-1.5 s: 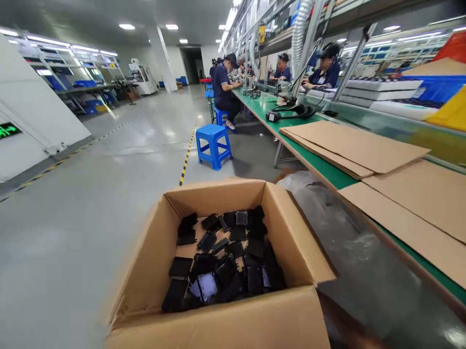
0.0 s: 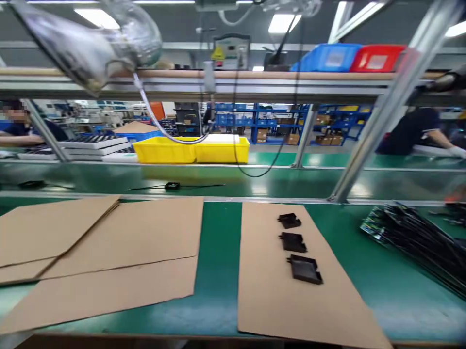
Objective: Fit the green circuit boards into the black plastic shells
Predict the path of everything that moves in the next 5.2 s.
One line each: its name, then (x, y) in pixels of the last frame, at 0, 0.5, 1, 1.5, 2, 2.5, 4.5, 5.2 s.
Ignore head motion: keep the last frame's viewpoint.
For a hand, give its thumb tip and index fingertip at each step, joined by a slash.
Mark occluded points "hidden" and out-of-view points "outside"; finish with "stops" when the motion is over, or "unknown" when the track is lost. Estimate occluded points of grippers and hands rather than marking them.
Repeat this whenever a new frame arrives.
black plastic shell: (289, 220) (289, 220) (289, 220) (247, 231) (256, 226) stops
black plastic shell: (293, 242) (293, 242) (293, 242) (255, 246) (263, 241) (263, 241) (263, 241) hidden
black plastic shell: (305, 269) (305, 269) (305, 269) (263, 272) (263, 258) stops
brown cardboard sheet: (295, 271) (286, 242) (255, 259) (255, 241) stops

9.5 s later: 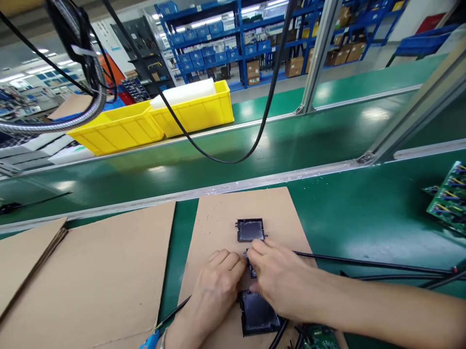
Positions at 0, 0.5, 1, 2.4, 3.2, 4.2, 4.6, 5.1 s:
black plastic shell: (254, 264) (262, 258) (262, 253) (256, 256) (271, 255) (240, 167) (245, 200) (235, 196)
green circuit board with cables: (253, 265) (262, 256) (264, 252) (257, 255) (272, 255) (240, 166) (245, 200) (243, 198)
left hand: (237, 264)/(244, 273) (266, 292)/(275, 271) (262, 278)/(270, 273) (262, 284)/(271, 270) (272, 279)/(279, 259) (207, 180)/(210, 182) (218, 209)/(222, 209) (220, 208)/(224, 207)
right hand: (253, 282)/(261, 282) (277, 275)/(267, 250) (279, 278)/(264, 250) (290, 251)/(288, 261) (287, 253)/(285, 259) (281, 160)/(273, 163) (277, 185)/(272, 188) (236, 206)/(241, 209)

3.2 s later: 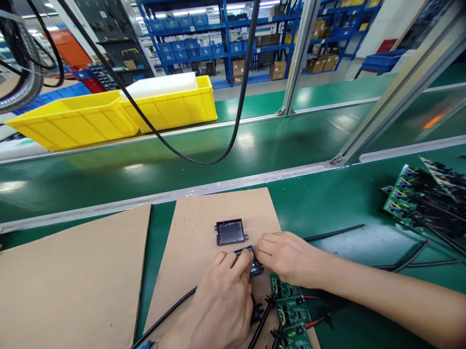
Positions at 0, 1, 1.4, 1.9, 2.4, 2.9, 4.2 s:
black plastic shell: (230, 232) (230, 232) (230, 232) (230, 232) (230, 232) (230, 232) (255, 256)
black plastic shell: (247, 263) (216, 170) (223, 204) (208, 201) (218, 201) (232, 204) (169, 174)
green circuit board with cables: (248, 263) (216, 168) (223, 204) (220, 203) (218, 201) (232, 204) (169, 174)
left hand: (251, 286)/(258, 264) (183, 183)/(187, 186) (197, 213)/(201, 213) (199, 212)/(203, 211) (198, 212)/(203, 211) (199, 212)/(201, 212) (252, 270)/(251, 235)
right hand: (266, 256)/(264, 262) (261, 163)/(254, 165) (258, 188)/(253, 191) (216, 209)/(222, 213) (236, 202)/(223, 187) (243, 210)/(237, 201) (297, 282)/(298, 286)

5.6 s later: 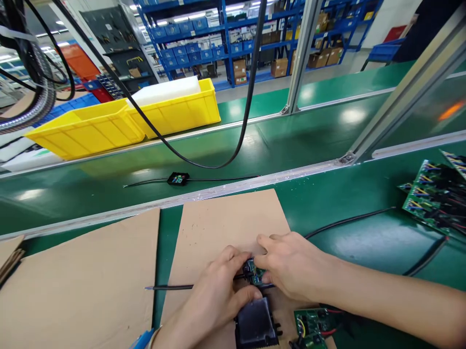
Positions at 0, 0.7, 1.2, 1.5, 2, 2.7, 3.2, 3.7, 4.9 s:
black plastic shell: (254, 271) (254, 272) (253, 270) (250, 273) (262, 264) (265, 264) (265, 269) (256, 265) (250, 259)
green circuit board with cables: (254, 270) (253, 272) (254, 273) (251, 275) (263, 262) (265, 265) (265, 269) (256, 264) (250, 259)
left hand: (256, 296)/(256, 261) (233, 280)/(244, 283) (234, 278)/(242, 281) (236, 275)/(240, 282) (267, 297)/(277, 279) (252, 287)/(271, 282) (248, 288)/(271, 259) (251, 292)/(273, 262) (244, 289)/(244, 256)
right hand: (265, 273)/(265, 271) (261, 269)/(262, 270) (250, 277)/(252, 256) (247, 265)/(247, 266) (279, 286)/(270, 260) (289, 259)/(286, 268) (286, 265)/(282, 269) (284, 269)/(281, 265) (288, 266)/(280, 261)

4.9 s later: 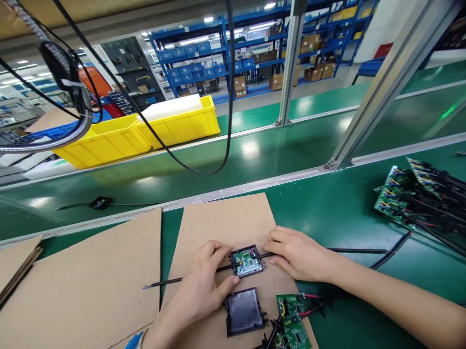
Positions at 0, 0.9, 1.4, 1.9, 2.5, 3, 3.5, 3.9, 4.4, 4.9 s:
black plastic shell: (246, 262) (211, 179) stops
black plastic shell: (243, 311) hidden hidden hidden (247, 304) (248, 302) (249, 299) (247, 302) (247, 298) (247, 298)
green circuit board with cables: (246, 262) (211, 179) stops
green circuit board with cables: (291, 306) hidden hidden hidden (248, 302) (247, 302) (249, 299) stops
left hand: (233, 278)/(235, 250) (237, 251)/(241, 246) unknown
right hand: (273, 259)/(267, 255) (289, 272)/(290, 267) unknown

